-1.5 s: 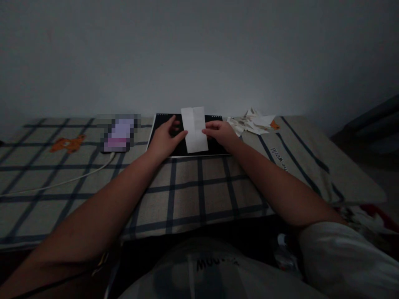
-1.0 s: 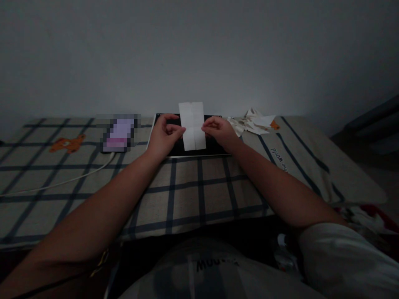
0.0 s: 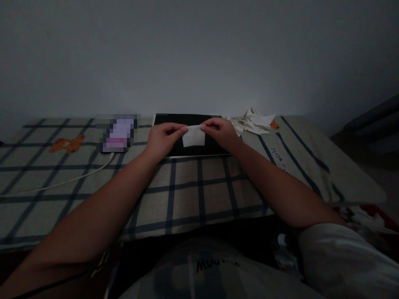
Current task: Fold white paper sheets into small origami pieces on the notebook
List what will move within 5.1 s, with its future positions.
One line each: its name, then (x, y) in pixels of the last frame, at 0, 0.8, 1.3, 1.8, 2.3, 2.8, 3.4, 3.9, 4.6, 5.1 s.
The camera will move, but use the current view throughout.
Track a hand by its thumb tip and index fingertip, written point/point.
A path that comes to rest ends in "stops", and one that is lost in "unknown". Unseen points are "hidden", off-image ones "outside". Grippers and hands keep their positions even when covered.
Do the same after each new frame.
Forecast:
right hand: (198, 128)/(198, 128) (195, 138)/(194, 136) (199, 134)/(195, 128) (197, 142)/(194, 135) (199, 138)/(197, 140) (201, 138)/(199, 140) (199, 136)/(200, 138) (198, 137)/(194, 137) (198, 138)/(192, 138) (200, 133)/(196, 134)

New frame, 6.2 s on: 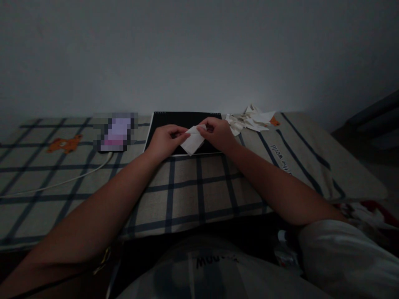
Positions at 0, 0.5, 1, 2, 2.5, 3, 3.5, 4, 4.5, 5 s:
white origami paper: (193, 140) (193, 140) (192, 141) (192, 144) (192, 147) (193, 147) (193, 147) (194, 144) (198, 140) (190, 128)
left hand: (189, 135)/(189, 133) (188, 135)/(188, 134) (190, 134)/(188, 134) (191, 138)/(189, 138) (191, 137)/(190, 139) (192, 138)/(191, 139) (191, 136)/(189, 139) (190, 136)/(188, 138) (190, 137)/(188, 141) (180, 128)/(181, 129)
right hand: (198, 129)/(198, 130) (196, 130)/(193, 128) (195, 131)/(191, 131) (194, 134)/(191, 135) (190, 138)/(193, 141) (194, 138)/(193, 140) (193, 137)/(193, 139) (198, 135)/(192, 136) (196, 130)/(194, 128) (195, 128)/(200, 131)

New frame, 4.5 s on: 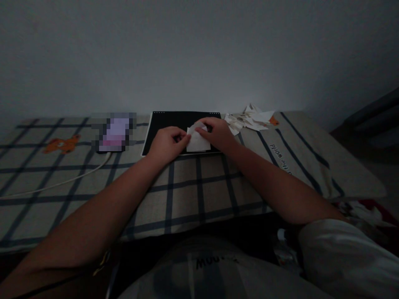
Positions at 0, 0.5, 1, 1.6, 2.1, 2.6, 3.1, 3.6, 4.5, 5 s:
white origami paper: (197, 140) (189, 128) (195, 130) (196, 132) (195, 132) stops
left hand: (189, 137)/(187, 141) (179, 128)/(180, 129) (190, 139)/(191, 139) (190, 150)/(194, 141) (190, 151)/(194, 140) (192, 160)/(196, 142) stops
right hand: (195, 129)/(193, 127) (195, 128)/(200, 131) (203, 126)/(200, 129) (203, 129)/(200, 126) (203, 133)/(200, 133) (203, 135)/(197, 131) (201, 136)/(202, 137) (203, 139)/(200, 141) (203, 141)/(200, 145) (203, 141)/(202, 145)

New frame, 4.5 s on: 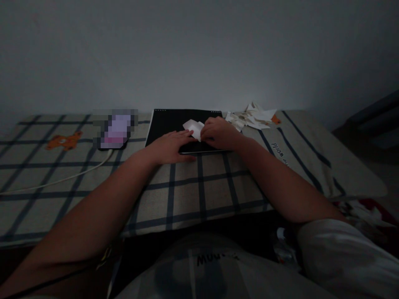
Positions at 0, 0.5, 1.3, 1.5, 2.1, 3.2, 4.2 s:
left hand: (194, 160)/(196, 141) (195, 159)/(196, 141) (194, 159)/(194, 138) (194, 158)/(195, 137) (195, 158)/(194, 137) (195, 157)/(195, 137) (203, 154)/(196, 138)

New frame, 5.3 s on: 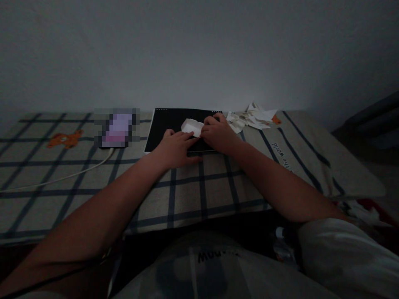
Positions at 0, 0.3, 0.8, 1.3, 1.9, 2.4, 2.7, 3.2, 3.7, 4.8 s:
left hand: (200, 157)/(198, 138) (200, 158)/(198, 137) (199, 157)/(198, 137) (199, 157)/(198, 138) (198, 156)/(195, 136) (199, 156)/(196, 137) (203, 152)/(196, 138) (202, 152)/(194, 139) (203, 151)/(196, 138) (198, 148)/(197, 137)
right hand: (202, 135)/(201, 138) (202, 135)/(200, 137) (202, 134)/(201, 137) (201, 135)/(199, 138) (202, 136)/(201, 138) (200, 136)/(201, 138) (201, 133)/(201, 136) (200, 136)/(200, 137) (200, 138)/(196, 140) (207, 121)/(201, 122)

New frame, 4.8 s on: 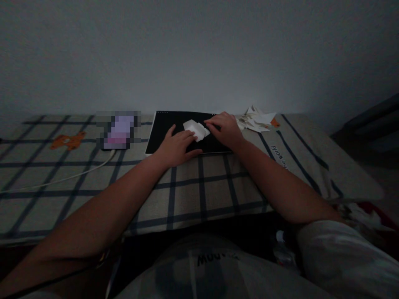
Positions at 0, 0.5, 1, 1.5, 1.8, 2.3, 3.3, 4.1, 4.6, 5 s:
white origami paper: (196, 130) (196, 133) (197, 134) (197, 135) (197, 135) (197, 136) (197, 138) (198, 140) stops
left hand: (199, 150)/(198, 140) (196, 152)/(197, 139) (196, 154)/(196, 138) (193, 152)/(192, 133) (193, 152)/(194, 134) (193, 153)/(196, 138) (194, 153)/(195, 142) (192, 145)/(193, 144) (190, 144)/(195, 141) (193, 145)/(195, 143)
right hand: (207, 124)/(202, 124) (202, 137)/(195, 133) (202, 141)/(194, 132) (201, 143)/(194, 133) (201, 142)/(192, 136) (201, 142)/(193, 137) (201, 138)/(197, 139) (202, 136)/(198, 138) (202, 138)/(201, 141) (203, 136)/(199, 138)

